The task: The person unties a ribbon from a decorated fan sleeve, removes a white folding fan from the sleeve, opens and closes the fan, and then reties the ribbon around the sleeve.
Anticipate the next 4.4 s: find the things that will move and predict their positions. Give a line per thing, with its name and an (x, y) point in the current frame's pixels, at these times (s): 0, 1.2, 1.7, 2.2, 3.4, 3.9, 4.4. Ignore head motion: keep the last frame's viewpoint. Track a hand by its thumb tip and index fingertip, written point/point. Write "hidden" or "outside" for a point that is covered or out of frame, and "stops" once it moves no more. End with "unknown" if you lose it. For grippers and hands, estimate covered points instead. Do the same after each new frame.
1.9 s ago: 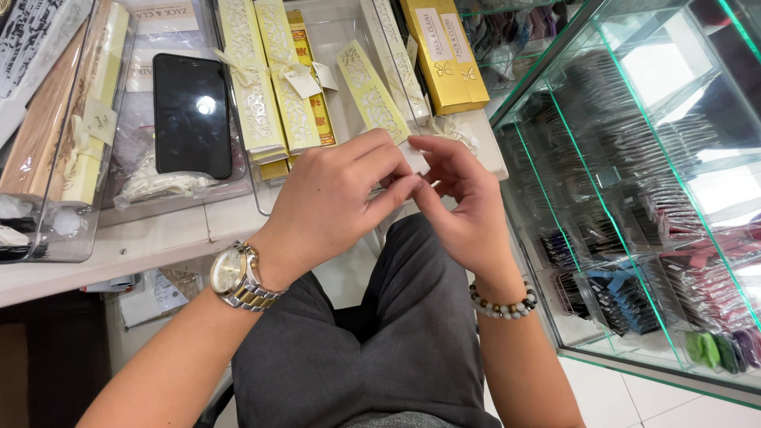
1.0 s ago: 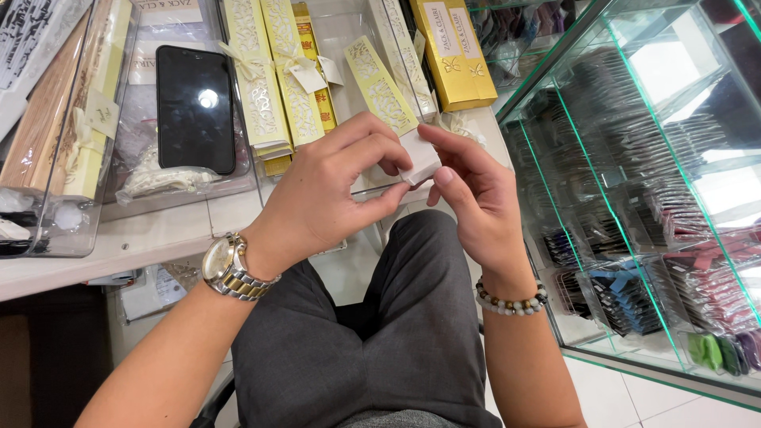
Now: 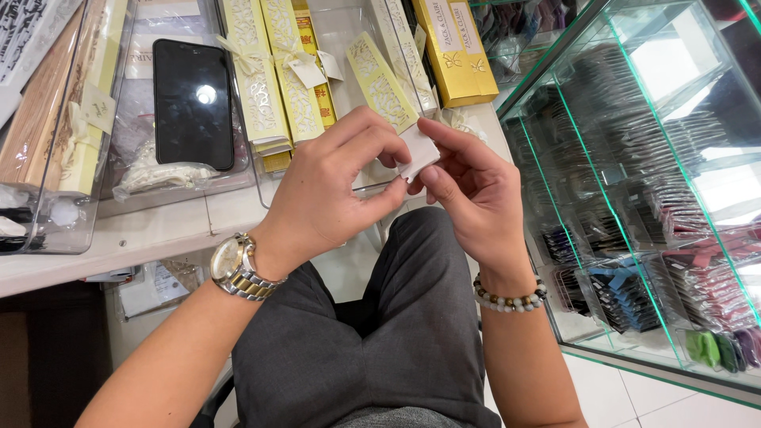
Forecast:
pale yellow decorated fan sleeve: (385, 94) (384, 91) (381, 90) (383, 91) (382, 93) (387, 111) (386, 108)
left hand: (398, 173)/(403, 167) (399, 169)/(395, 157) (382, 154)/(384, 153) (389, 160)/(391, 159) (385, 148)/(379, 143) (378, 143)/(410, 119) (371, 153)/(406, 143)
right hand: (421, 170)/(422, 124) (414, 158)/(415, 123) (406, 156)/(408, 123) (407, 158)/(412, 121) (414, 163)/(413, 137) (410, 185)/(420, 147) (422, 201)/(438, 162)

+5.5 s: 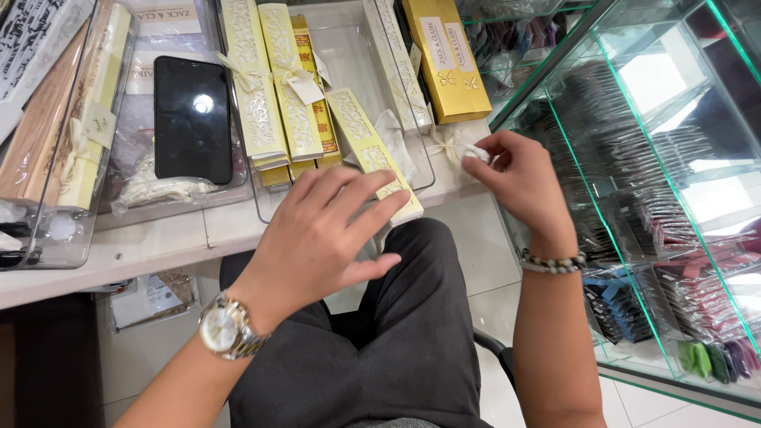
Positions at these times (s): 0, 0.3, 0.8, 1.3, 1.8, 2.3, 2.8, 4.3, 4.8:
cream ribbon with paper tag: (447, 146) (447, 146) (447, 146) (444, 150) (428, 193) (446, 247) (466, 218) (451, 227) (472, 217)
small crumpled white tissue: (476, 153) (509, 127) (420, 100) stops
left hand: (396, 254)/(400, 197) (389, 289)/(378, 243) (408, 228)/(383, 147) (397, 154)/(373, 107) (456, 190)/(429, 182) (444, 216)/(446, 225) (455, 207)/(438, 216) (427, 226)/(421, 237) (426, 217)/(417, 228)
right hand: (466, 160)/(475, 156) (506, 124)/(511, 127) (440, 79)/(451, 77) (463, 140)/(465, 149) (450, 150)/(467, 163) (451, 195)/(453, 201) (466, 203)/(472, 210) (600, 188)/(604, 199) (574, 177)/(588, 173)

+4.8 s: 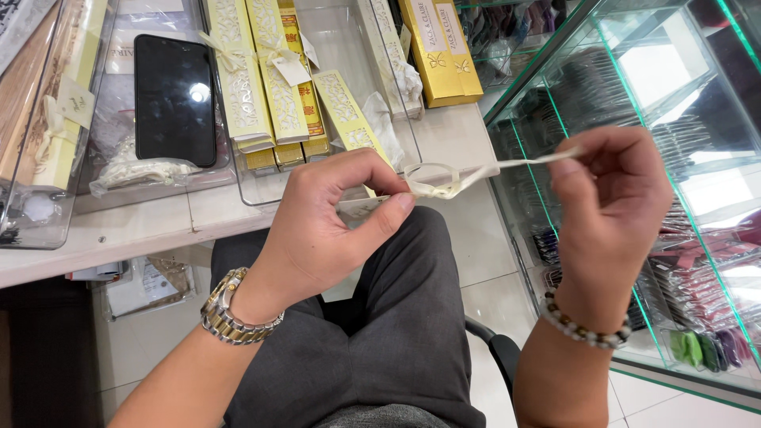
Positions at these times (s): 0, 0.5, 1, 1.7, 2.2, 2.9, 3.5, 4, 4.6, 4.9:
pale yellow decorated fan sleeve: (356, 132) (356, 132) (356, 132) (356, 132) (356, 132) (356, 132) (356, 132) (356, 132) (356, 132) (333, 99)
cream ribbon with paper tag: (442, 188) (446, 196) (439, 214) (452, 219) (429, 201) (408, 183) (404, 234) (341, 209) (344, 183) (328, 173)
left hand: (407, 197)/(398, 208) (432, 211)/(425, 213) (421, 202)/(426, 164) (432, 215)/(420, 232) (396, 175)/(402, 181) (369, 166)/(365, 145) (371, 249)/(369, 239) (330, 217)/(327, 206) (331, 149)/(335, 148) (314, 137)/(325, 128)
right hand: (561, 158)/(575, 154) (471, 196)/(478, 194) (464, 206)/(466, 204) (491, 206)/(491, 195) (472, 200)/(468, 178) (468, 178)/(463, 178) (487, 192)/(483, 172) (443, 157)/(453, 146) (407, 106)/(399, 82) (363, 106)/(362, 95)

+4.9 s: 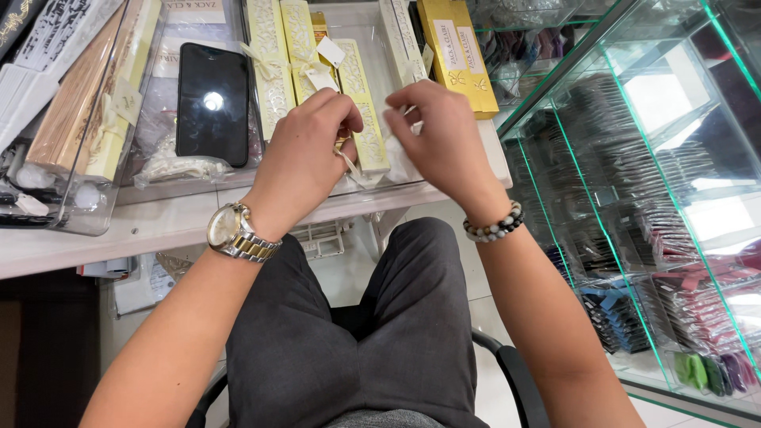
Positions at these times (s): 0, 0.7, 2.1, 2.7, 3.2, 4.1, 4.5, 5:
pale yellow decorated fan sleeve: (363, 107) (371, 99) (376, 166) stops
cream ribbon with paper tag: (359, 174) (360, 146) (352, 185) (355, 170) (351, 160) (360, 116) (390, 126) (384, 129)
left hand: (341, 142)/(352, 134) (319, 138)/(333, 133) (365, 229)/(337, 175) (330, 153)/(310, 173) (337, 133)/(312, 152) (382, 110)/(383, 108) (387, 126)/(371, 85) (383, 135)/(377, 127)
right hand: (388, 115)/(388, 105) (383, 143)/(403, 87) (427, 144)/(418, 136) (441, 104)/(440, 89) (434, 93)/(441, 65) (373, 137)/(365, 129) (385, 120)/(377, 115) (396, 127)/(387, 109)

